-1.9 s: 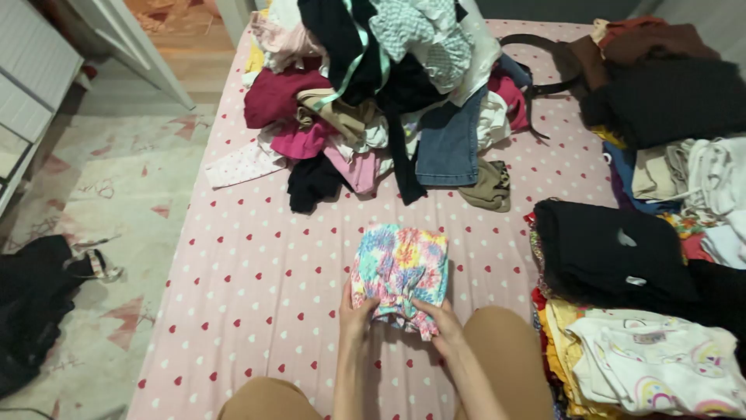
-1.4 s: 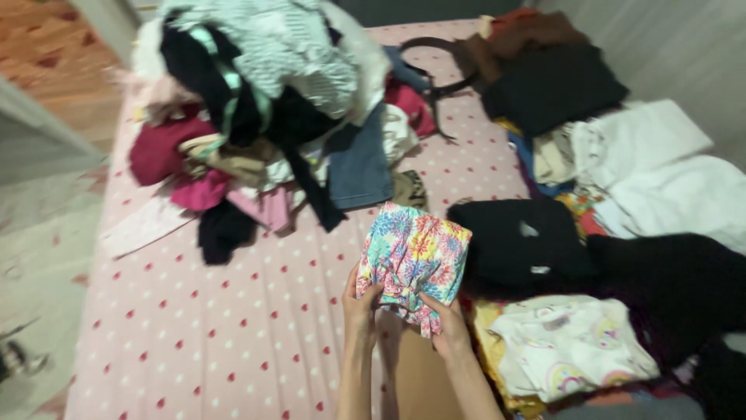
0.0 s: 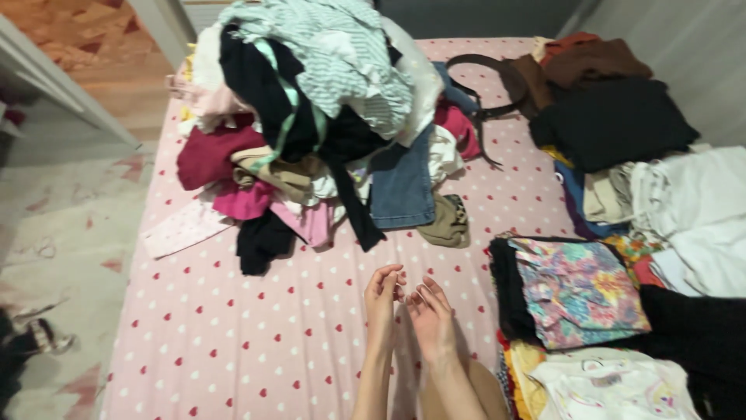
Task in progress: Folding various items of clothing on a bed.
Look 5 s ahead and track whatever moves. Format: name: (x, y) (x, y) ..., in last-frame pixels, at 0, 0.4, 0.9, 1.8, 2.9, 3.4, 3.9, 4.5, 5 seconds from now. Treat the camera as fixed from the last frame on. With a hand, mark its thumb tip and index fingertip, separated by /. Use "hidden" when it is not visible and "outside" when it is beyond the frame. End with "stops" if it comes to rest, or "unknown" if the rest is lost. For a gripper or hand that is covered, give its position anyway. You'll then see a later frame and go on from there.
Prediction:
green gingham dress with ribbon sash: (338, 58) (338, 58) (338, 58) (338, 58) (322, 67) (342, 93) (334, 143) (337, 345) (334, 364)
left hand: (393, 273)/(400, 268) (354, 237)/(362, 233) (352, 163)/(357, 157) (337, 127)/(331, 112) (359, 155)/(364, 152) (335, 202)/(339, 196) (282, 269)/(287, 266) (253, 346)/(244, 337) (299, 391)/(314, 350)
right hand: (427, 291)/(427, 279) (390, 246)/(391, 237) (391, 174)/(390, 167) (366, 133)/(372, 134) (394, 170)/(406, 144) (405, 181)/(403, 168) (383, 250)/(380, 238) (383, 342)/(376, 344) (359, 334)/(340, 332)

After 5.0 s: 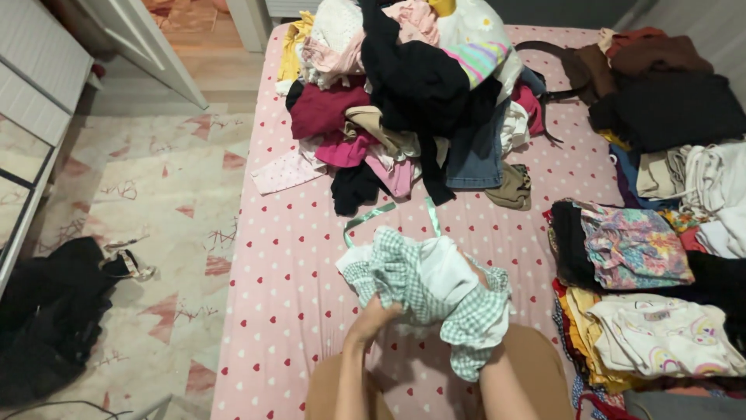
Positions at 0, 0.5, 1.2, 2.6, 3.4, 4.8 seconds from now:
green gingham dress with ribbon sash: (425, 289) (394, 278) (415, 306) (410, 296) stops
left hand: (401, 304)/(403, 281) (376, 257)/(386, 258) (392, 312)/(395, 301) (387, 310)/(373, 311) (400, 323)/(383, 309) (459, 312)/(456, 303)
right hand: (453, 264)/(435, 262) (442, 252)/(425, 253) (464, 294)/(453, 285) (449, 302)/(463, 293) (409, 332)/(424, 308) (466, 295)/(455, 284)

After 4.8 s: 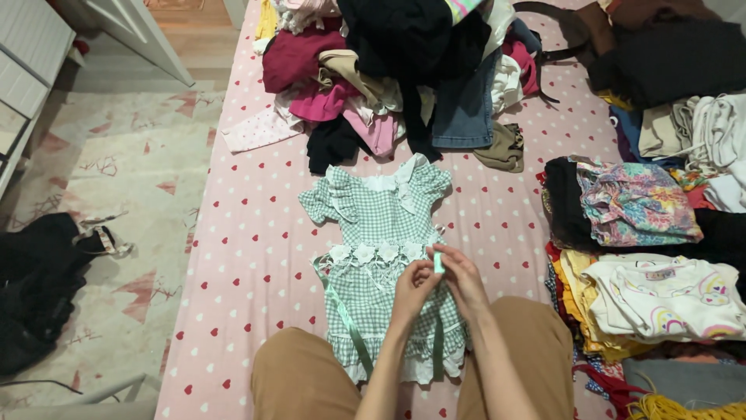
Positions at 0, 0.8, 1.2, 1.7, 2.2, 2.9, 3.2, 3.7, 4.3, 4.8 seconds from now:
left hand: (437, 276)/(435, 266) (385, 244)/(390, 241) (416, 234)/(426, 220) (427, 229)/(425, 228) (433, 229)/(432, 227) (436, 227)/(430, 224) (442, 230)/(446, 210) (424, 251)/(414, 223) (433, 268)/(431, 246) (418, 264)/(424, 260)
right hand: (445, 257)/(435, 246) (435, 235)/(439, 231) (441, 227)/(442, 224) (439, 233)/(435, 229) (439, 231)/(437, 224) (443, 228)/(443, 228) (467, 217)/(465, 216) (470, 241)/(475, 226) (455, 242)/(456, 227) (436, 255)/(433, 246)

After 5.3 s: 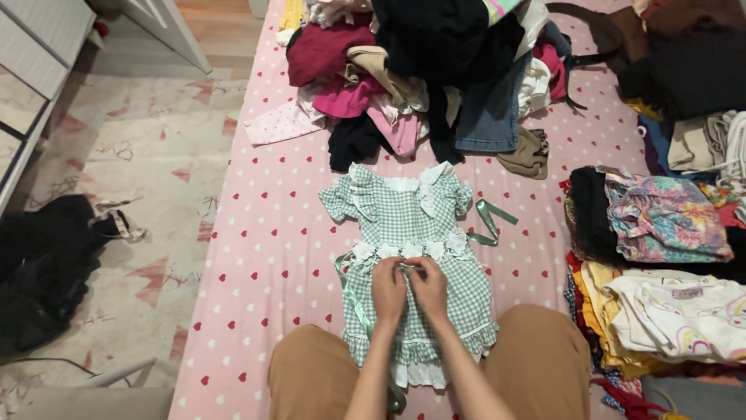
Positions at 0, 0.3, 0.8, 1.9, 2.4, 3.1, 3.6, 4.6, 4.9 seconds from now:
left hand: (396, 271)/(399, 261) (366, 264)/(364, 252) (349, 268)/(351, 261) (391, 260)/(382, 251) (377, 258)/(376, 251) (357, 249)/(353, 247) (369, 241)/(370, 238) (373, 255)/(373, 237) (369, 255)/(369, 234)
right hand: (411, 269)/(408, 261) (408, 271)/(404, 265) (390, 270)/(388, 254) (392, 262)/(387, 259) (416, 253)/(416, 246) (390, 238)/(394, 237) (379, 239)/(381, 236) (379, 235)/(380, 235) (376, 240)/(378, 226)

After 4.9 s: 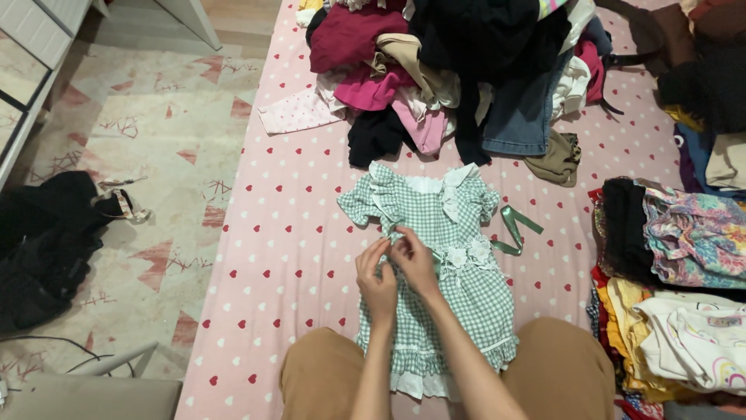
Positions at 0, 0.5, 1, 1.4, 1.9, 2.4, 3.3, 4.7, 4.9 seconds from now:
green gingham dress with ribbon sash: (430, 271) (424, 270) (427, 268) (428, 267) (422, 270) (420, 269) (422, 267) (464, 290) (468, 290)
left hand: (384, 265)/(385, 242) (372, 248)/(380, 240) (359, 253)/(356, 242) (346, 254)/(353, 242) (374, 241)/(366, 234) (377, 245)/(366, 239) (376, 241)/(368, 236) (435, 241)/(459, 234) (432, 253)/(454, 248)
right hand: (390, 248)/(393, 233) (442, 268)/(433, 264) (460, 260)/(456, 261) (458, 265)/(459, 256) (469, 246)/(484, 240) (470, 247)/(475, 245) (478, 241)/(471, 241) (493, 254)/(484, 246) (491, 257)/(484, 245)

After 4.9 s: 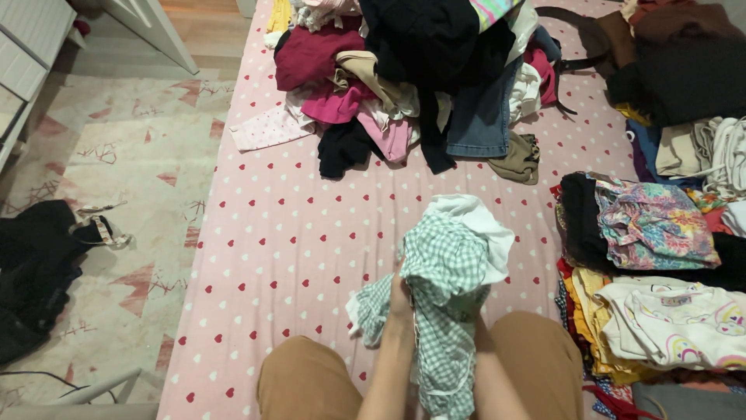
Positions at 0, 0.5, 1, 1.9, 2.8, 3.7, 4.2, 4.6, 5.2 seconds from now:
green gingham dress with ribbon sash: (443, 292) (419, 290) (398, 247) (395, 253) (390, 264) (387, 264) (383, 264) (388, 261) (392, 264)
left hand: (406, 258)/(427, 252) (379, 263)/(389, 262) (356, 252)/(345, 231) (368, 281)/(376, 276) (352, 300)/(335, 274) (391, 282)/(388, 284) (356, 264)/(342, 268) (340, 270)/(336, 263) (382, 271)/(377, 264)
right hand: (464, 258)/(456, 247) (452, 262)/(442, 256) (442, 230)/(456, 214) (463, 259)/(456, 257) (451, 297)/(449, 262) (404, 291)/(405, 289) (384, 263)/(384, 252) (361, 282)/(364, 258) (432, 238)/(440, 237)

